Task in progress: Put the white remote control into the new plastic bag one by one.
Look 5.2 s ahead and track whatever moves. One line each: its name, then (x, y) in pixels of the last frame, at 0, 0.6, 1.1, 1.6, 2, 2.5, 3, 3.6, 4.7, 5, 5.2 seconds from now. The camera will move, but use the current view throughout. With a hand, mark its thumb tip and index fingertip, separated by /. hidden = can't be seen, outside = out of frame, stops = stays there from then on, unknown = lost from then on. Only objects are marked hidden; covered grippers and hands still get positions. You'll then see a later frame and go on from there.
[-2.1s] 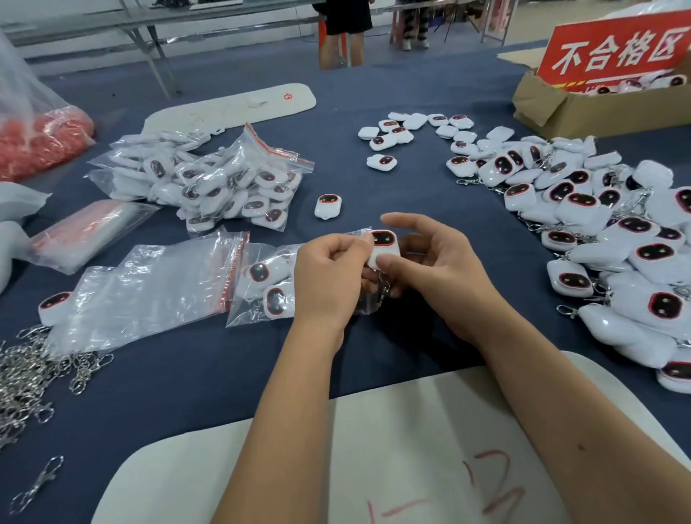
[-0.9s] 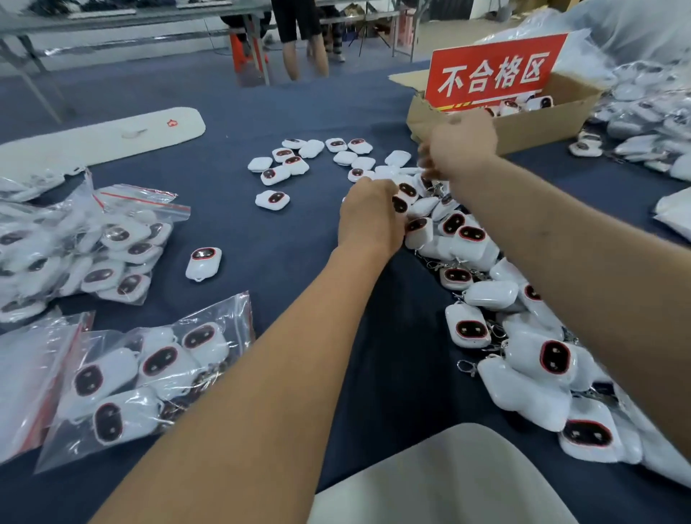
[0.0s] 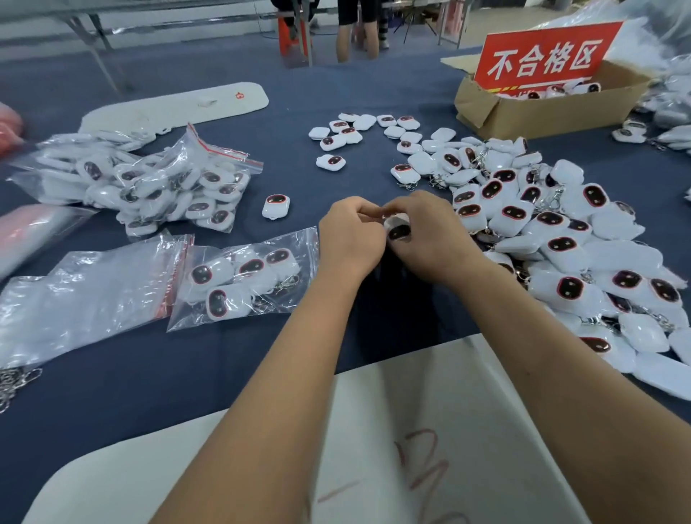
white remote keychain: (397, 227) (321, 254) (317, 254) (311, 263) (308, 262) (305, 250) (310, 251) (311, 241) (322, 224) hidden hidden
clear zip bag partly filled with remotes: (246, 281) (246, 281) (246, 281) (246, 281) (246, 281) (246, 281) (246, 281) (246, 281) (246, 281) (214, 285) (217, 285)
left hand: (368, 233)/(384, 217) (294, 254)/(296, 256) (307, 261)/(306, 256) (300, 249)/(312, 262) (302, 254)/(309, 258) (294, 244)/(302, 254) (303, 248)/(304, 246) (294, 238)/(299, 240) (281, 262)/(281, 254) (276, 245)/(276, 243) (283, 246)/(285, 244)
right hand: (392, 231)/(382, 213) (331, 249)/(318, 228) (334, 244)/(314, 238) (324, 246)/(309, 243) (325, 246)/(308, 243) (326, 240)/(305, 244) (321, 247)/(314, 250) (312, 258)/(308, 254) (313, 237)/(315, 236) (297, 264)/(294, 276) (309, 258)/(308, 255)

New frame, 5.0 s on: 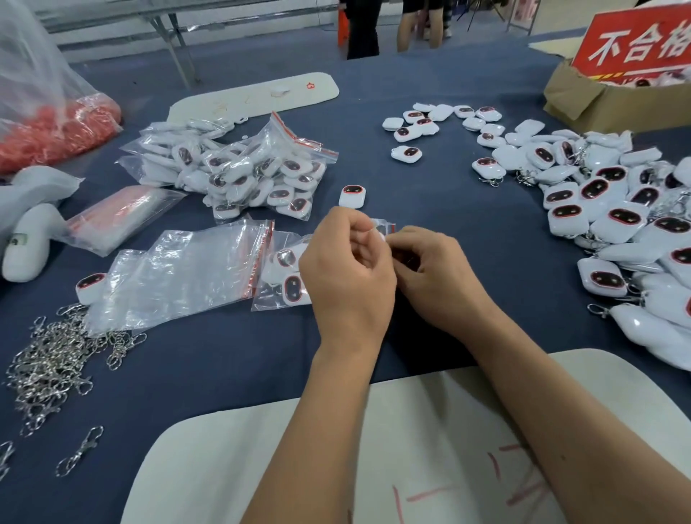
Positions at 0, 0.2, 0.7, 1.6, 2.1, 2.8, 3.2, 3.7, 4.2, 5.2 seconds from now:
white remote keychain: (568, 219) (568, 219) (568, 219) (395, 242) (385, 246) (389, 232) (524, 135) (659, 45) hidden hidden
white remote keychain: (488, 167) (488, 167) (488, 167) (488, 167) (488, 167) (488, 167) (480, 171) (471, 176) (463, 180) (381, 262)
left hand: (365, 234)/(368, 232) (372, 236)/(376, 234) (396, 250)/(398, 254) (370, 231)/(384, 229) (365, 237)/(380, 233) (364, 227)/(371, 219) (479, 161)/(483, 144) (510, 141)/(501, 140) (477, 186)/(460, 162) (390, 280)/(377, 242)
right hand: (380, 255)/(376, 267) (392, 251)/(392, 247) (501, 233)/(521, 199) (395, 246)/(391, 215) (398, 245)/(388, 224) (393, 244)/(389, 227) (509, 156)/(504, 161) (639, 47)/(635, 42) (492, 174)/(482, 170) (397, 253)/(384, 245)

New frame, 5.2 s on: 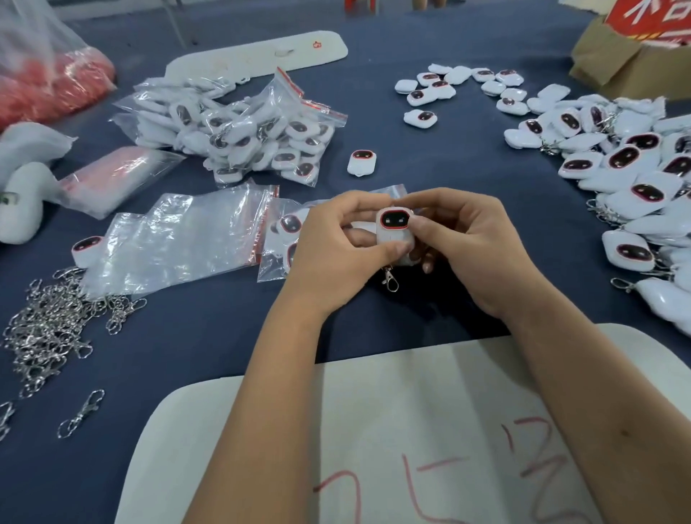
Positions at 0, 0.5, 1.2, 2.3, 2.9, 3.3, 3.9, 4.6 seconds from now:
white remote keychain: (394, 229) (396, 223) (572, 93) hidden hidden hidden hidden hidden
white remote keychain: (523, 138) (523, 138) hidden (446, 207) (403, 231) (406, 225) (518, 147) hidden
left hand: (403, 248)/(390, 208) (396, 244)/(390, 204) (523, 119)/(531, 119) (426, 168)/(425, 205) (379, 211)/(384, 213) (384, 204)/(392, 199) (469, 173)/(479, 143) (574, 119)/(546, 125)
right hand: (411, 220)/(397, 211) (414, 220)/(401, 202) (553, 115)/(549, 115) (444, 207)/(429, 193) (408, 234)/(396, 218) (405, 237)/(401, 204) (520, 155)/(511, 162) (650, 33)/(650, 32)

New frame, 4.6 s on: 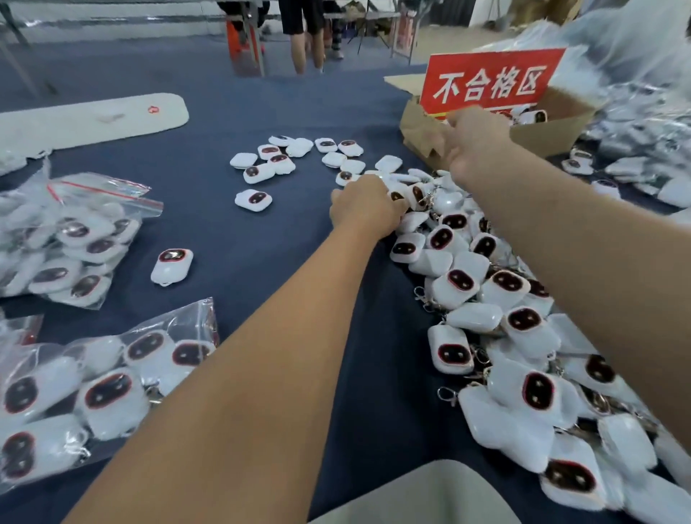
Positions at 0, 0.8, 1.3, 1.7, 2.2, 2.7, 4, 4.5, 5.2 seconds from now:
white remote keychain: hidden (245, 340) (176, 406) (177, 386) (177, 381) (177, 383) (187, 379) (219, 347) (236, 333)
clear zip bag partly filled with remotes: (103, 394) (103, 394) (103, 394) (103, 394) (103, 394) (103, 394) (103, 394) (103, 394) (83, 392)
left hand: (400, 198)/(380, 201) (241, 345)/(254, 336) (177, 361)/(187, 383) (167, 339)/(187, 348) (182, 359)/(185, 360) (185, 354)/(188, 358) (182, 351)/(188, 364) (18, 353)/(50, 356) (197, 346)/(179, 326)
right hand: (442, 124)/(445, 121) (281, 285)/(277, 286) (215, 376)/(190, 368) (209, 369)/(188, 349) (211, 371)/(196, 350) (208, 373)/(198, 353) (205, 381)/(201, 356) (228, 344)/(230, 328) (248, 328)/(261, 304)

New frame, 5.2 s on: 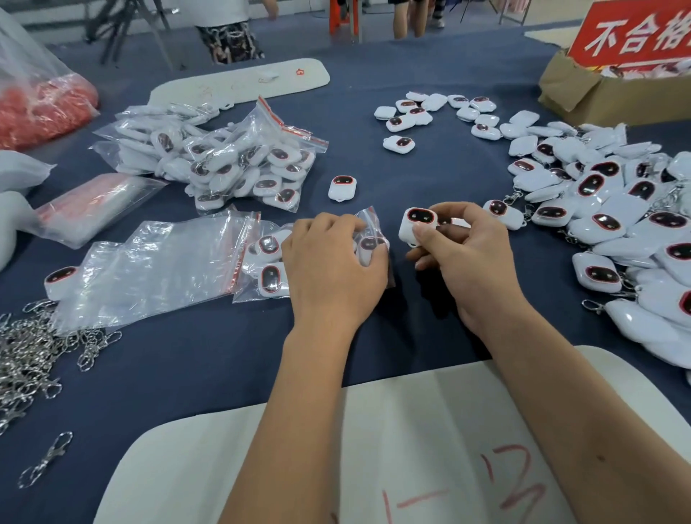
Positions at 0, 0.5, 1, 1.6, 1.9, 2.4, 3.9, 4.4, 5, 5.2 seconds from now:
white remote keychain: (418, 225) (417, 125) stops
white remote keychain: (504, 214) (495, 208) (421, 217) (386, 237) (382, 244) (382, 241) (389, 240) (382, 235) stops
clear zip bag partly filled with remotes: (302, 257) (305, 257) (278, 257) stops
left hand: (382, 235)/(363, 223) (381, 237)/(365, 223) (398, 216)/(394, 218) (378, 229)/(379, 219) (369, 232)/(374, 227) (376, 232)/(376, 223) (386, 243)/(390, 234) (380, 230)/(384, 227) (377, 218)/(380, 234) (370, 221)/(377, 240)
right hand: (418, 228)/(427, 213) (476, 248)/(475, 200) (410, 224)/(403, 191) (391, 238)/(385, 220) (396, 231)/(383, 228) (396, 229)/(382, 221) (393, 234)/(389, 228) (400, 232)/(382, 217) (396, 235)/(378, 217) (394, 237)/(377, 220)

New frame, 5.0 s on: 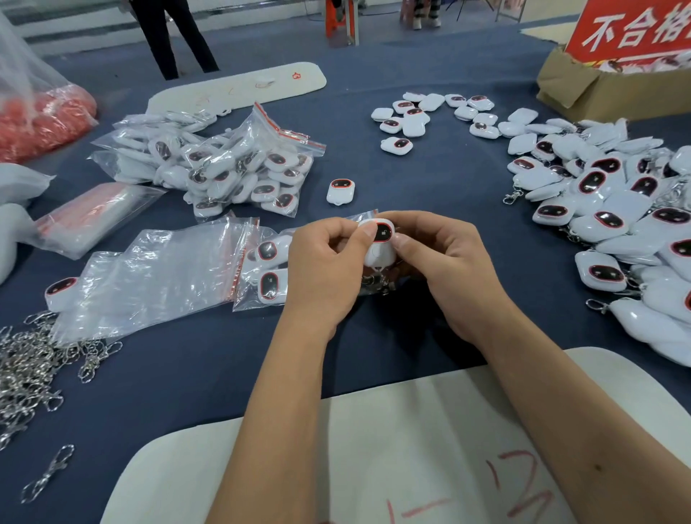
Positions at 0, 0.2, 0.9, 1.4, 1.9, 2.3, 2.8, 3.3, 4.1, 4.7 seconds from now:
white remote keychain: (378, 242) (378, 243) (380, 241) (382, 242) (380, 240) (379, 243) (379, 242) (384, 239) (366, 232) (370, 234)
white remote keychain: hidden hidden hidden hidden hidden hidden hidden (422, 226) (422, 239) (418, 243)
left hand: (375, 222)/(379, 238) (368, 225)/(376, 244) (360, 237)/(377, 240) (366, 236)/(384, 236) (370, 234)/(384, 236) (374, 237)/(381, 240) (374, 235)/(378, 237) (374, 231)/(379, 238) (355, 225)/(363, 237) (354, 226)/(366, 239)
right hand: (395, 238)/(377, 221) (393, 241)/(376, 224) (394, 239)/(380, 222) (384, 250)/(377, 227) (384, 246)/(377, 222) (387, 247)/(376, 222) (385, 246)/(374, 222) (433, 214)/(422, 228) (420, 234)/(415, 214) (422, 232)/(412, 212)

